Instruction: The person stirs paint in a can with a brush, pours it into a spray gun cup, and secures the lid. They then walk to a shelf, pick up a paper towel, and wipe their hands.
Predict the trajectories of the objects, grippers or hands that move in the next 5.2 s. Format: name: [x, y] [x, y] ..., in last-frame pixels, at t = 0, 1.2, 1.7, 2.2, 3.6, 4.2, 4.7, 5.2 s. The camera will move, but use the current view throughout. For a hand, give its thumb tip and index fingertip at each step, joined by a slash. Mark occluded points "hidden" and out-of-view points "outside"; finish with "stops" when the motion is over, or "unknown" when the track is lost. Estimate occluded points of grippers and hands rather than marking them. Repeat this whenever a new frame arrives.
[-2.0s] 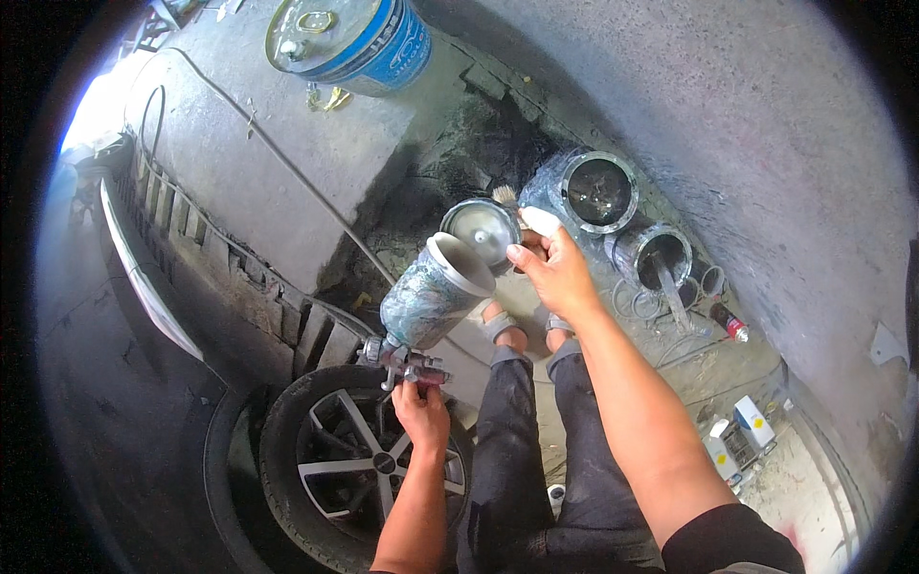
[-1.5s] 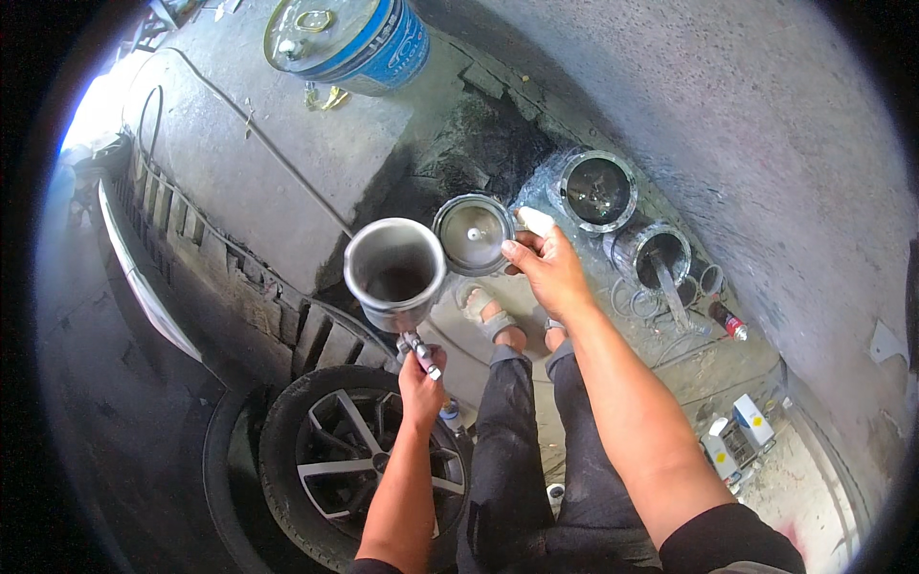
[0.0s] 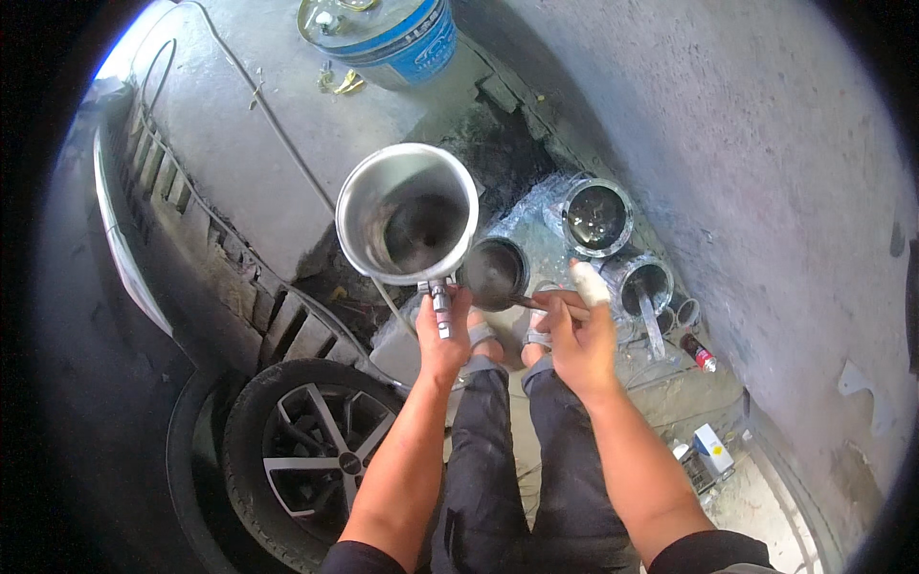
paint spray gun with cup: [419, 247] [439, 181] [451, 175] [460, 171] [461, 174] [441, 185] stops
round spray cup lid: [492, 273] [513, 263] [523, 263] [520, 261] [518, 259] [508, 255] [511, 254] [516, 259]
wooden-handled paintbrush: [543, 304] [580, 266] [570, 273] [584, 278] [567, 245] [548, 249] [558, 279] [553, 238]
left hand: [462, 294]/[457, 298] [479, 264]/[474, 261] [487, 261]/[482, 260] [486, 252]/[485, 251] [484, 255]/[479, 263] [479, 256]/[470, 262] stops
right hand: [556, 294]/[578, 259] [603, 267]/[625, 236] [586, 268]/[598, 232] [611, 256]/[626, 227] [574, 252]/[584, 234] [554, 277]/[556, 246] [585, 263]/[590, 240] [572, 267]/[571, 239]

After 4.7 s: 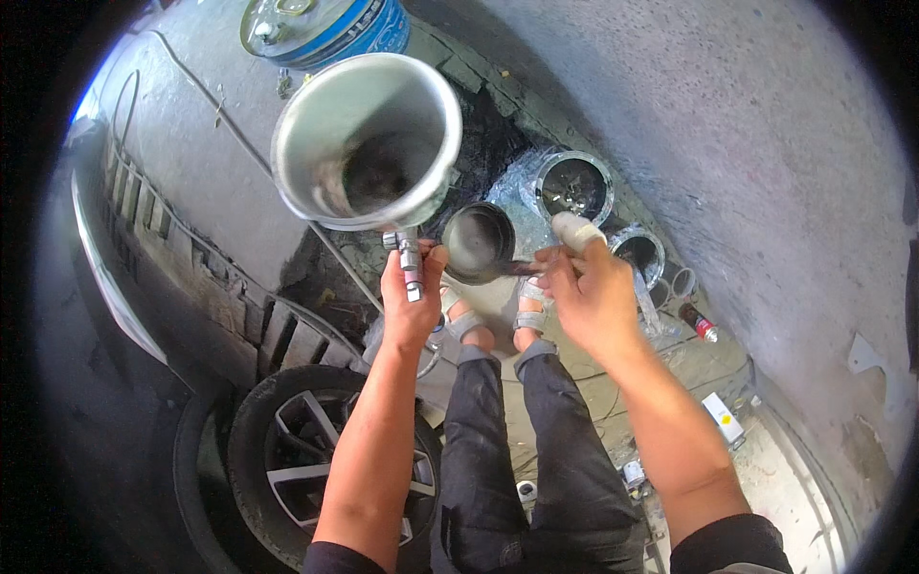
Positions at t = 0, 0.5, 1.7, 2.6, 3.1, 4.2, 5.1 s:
paint spray gun with cup: [385, 184] [391, 186] [369, 172] [206, 198] [162, 194] [122, 211] [119, 228]
round spray cup lid: [478, 243] [484, 247] [472, 250] [362, 319] [320, 363] [279, 403] [270, 418]
wooden-handled paintbrush: [526, 267] [514, 223] [499, 270] [522, 142] [436, 178] [397, 178] [375, 182]
left hand: [442, 251]/[432, 251] [446, 255]/[437, 254] [430, 249]/[430, 250] [300, 289]/[295, 285] [265, 313]/[266, 287] [232, 344]/[239, 315] [226, 346]/[244, 250]
right hand: [553, 246]/[558, 221] [539, 252]/[533, 223] [521, 271]/[518, 240] [568, 147]/[582, 132] [510, 177]/[524, 133] [470, 122]/[453, 105] [448, 106]/[437, 77]

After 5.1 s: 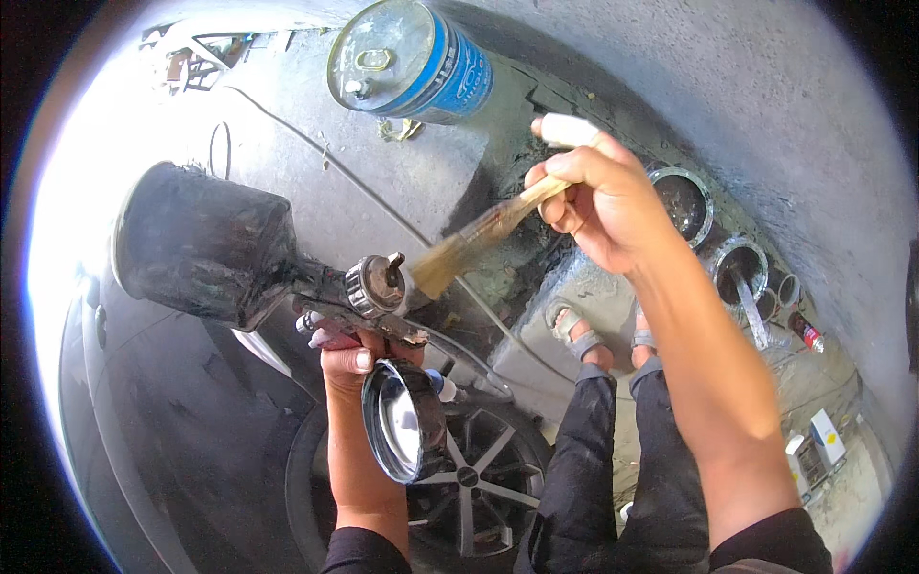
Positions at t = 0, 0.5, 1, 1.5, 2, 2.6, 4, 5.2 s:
paint spray gun with cup: [258, 267] [272, 254] [286, 249] [311, 256] [441, 295] [523, 329] [500, 304] [504, 345]
round spray cup lid: [401, 420] [419, 381] [454, 355] [485, 301] [576, 312] [753, 315] [758, 302] [399, 59]
wooden-handled paintbrush: [491, 227] [516, 205] [517, 198] [579, 268] [620, 324] hidden hidden hidden
left hand: [366, 361]/[379, 284] [379, 339]/[379, 331] [398, 318]/[394, 316] [425, 298]/[425, 299] [527, 321]/[528, 321] [561, 345]/[553, 348] [537, 342]/[515, 339] [519, 362]/[507, 352]
right hand: [540, 159]/[526, 128] [577, 183]/[602, 138] [571, 180]/[595, 144] [591, 278]/[594, 239] [613, 326]/[617, 292] [763, 333]/[775, 325] [759, 319]/[775, 311] [447, 51]/[467, 30]

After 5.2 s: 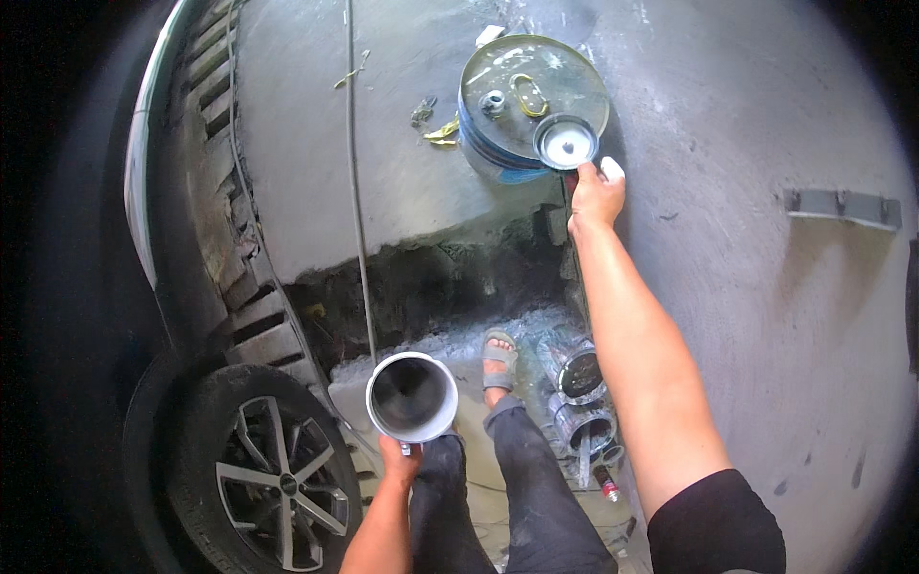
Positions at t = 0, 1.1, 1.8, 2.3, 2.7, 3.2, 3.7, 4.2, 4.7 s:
paint spray gun with cup: [409, 406] [411, 369] [427, 307] [427, 290] [438, 302] [431, 311] [452, 313] [478, 341] [474, 350]
round spray cup lid: [566, 143] [549, 125] stops
wooden-handled paintbrush: hidden [450, 347] [450, 318] [499, 299] [490, 298] [513, 287] [542, 335] [523, 303] [535, 248]
left hand: [417, 428]/[409, 413] [401, 411]/[398, 402] [410, 371]/[403, 366] [418, 362]/[412, 358] [431, 378]/[424, 380] [428, 392]/[426, 395] [422, 378]/[416, 370] [427, 387]/[425, 381] [421, 387]/[420, 378]
right hand: [580, 162]/[602, 160] [444, 361]/[415, 311] [479, 347]/[476, 305] [518, 315]/[534, 269] [519, 313]/[534, 254] [554, 277]/[571, 223] [579, 325]/[575, 241] [519, 282]/[461, 212] [526, 217]/[488, 159]

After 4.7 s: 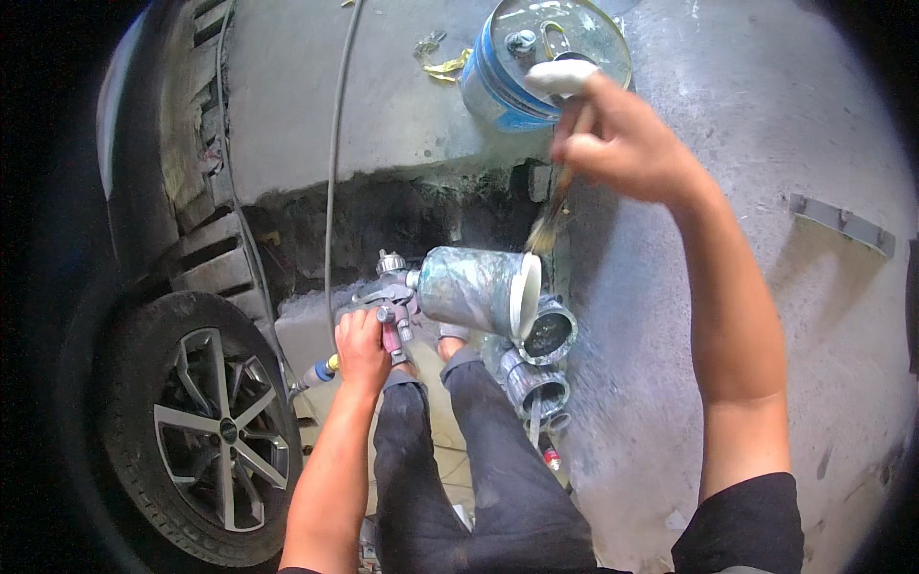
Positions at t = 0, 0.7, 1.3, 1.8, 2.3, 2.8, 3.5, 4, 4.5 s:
paint spray gun with cup: [448, 290] [388, 282] [347, 252] [373, 264] [378, 310] [391, 325] [384, 310] [389, 304] [398, 277]
round spray cup lid: [572, 63] [572, 63] [572, 63] [572, 63] [572, 63] [572, 63] [574, 83] [577, 88] [580, 101]
wooden-handled paintbrush: [563, 181] [553, 207] [503, 217] [495, 208] [580, 163] [561, 94] [545, 45] stops
left hand: [386, 325]/[385, 315] [363, 317]/[355, 303] [369, 318]/[364, 324] [375, 342]/[366, 345] [362, 352]/[373, 341] [378, 361]/[385, 350] [372, 352]/[379, 340] [374, 349]/[375, 332] [384, 329]/[377, 324]
right hand: [569, 144]/[539, 79] [589, 146]/[580, 121] [584, 190]/[572, 140] [571, 181]/[573, 125] [626, 182]/[635, 153] [590, 127]/[598, 106] [582, 83]/[612, 63] [601, 92]/[614, 80] [602, 117]/[629, 89]

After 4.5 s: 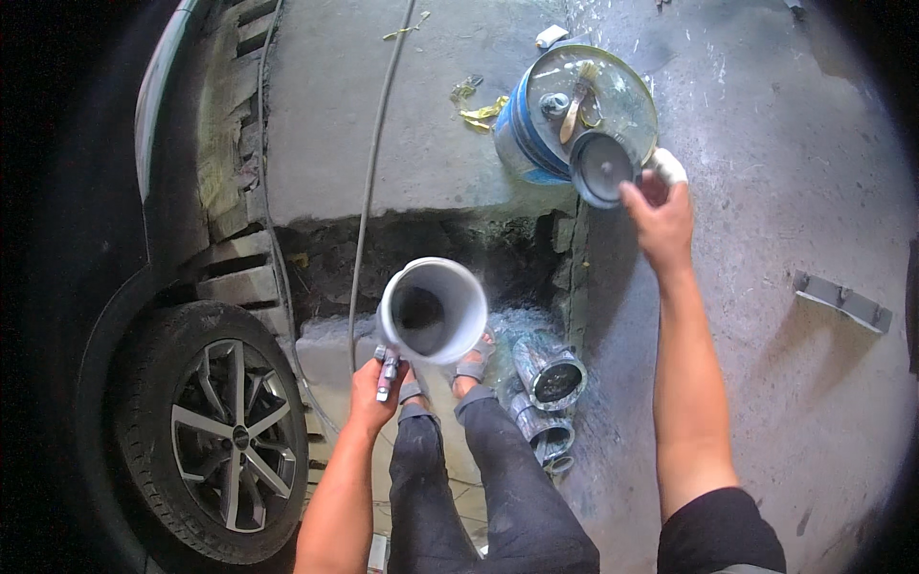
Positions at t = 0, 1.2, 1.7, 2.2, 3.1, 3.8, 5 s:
paint spray gun with cup: [422, 321] [445, 375] [455, 454] [465, 535] [525, 554] [447, 407] [487, 403]
round spray cup lid: [605, 169] [499, 415] [517, 532] outside outside [504, 346] [553, 350]
left hand: [405, 368]/[398, 363] [427, 402]/[423, 385] [418, 442]/[422, 433] [415, 482]/[416, 475] [427, 503]/[419, 502] [390, 488]/[371, 481] [415, 479]/[388, 450]
right hand: [624, 188]/[652, 159] [486, 458]/[497, 376] [491, 548]/[527, 487] outside outside/[704, 554] outside/[626, 548] outside

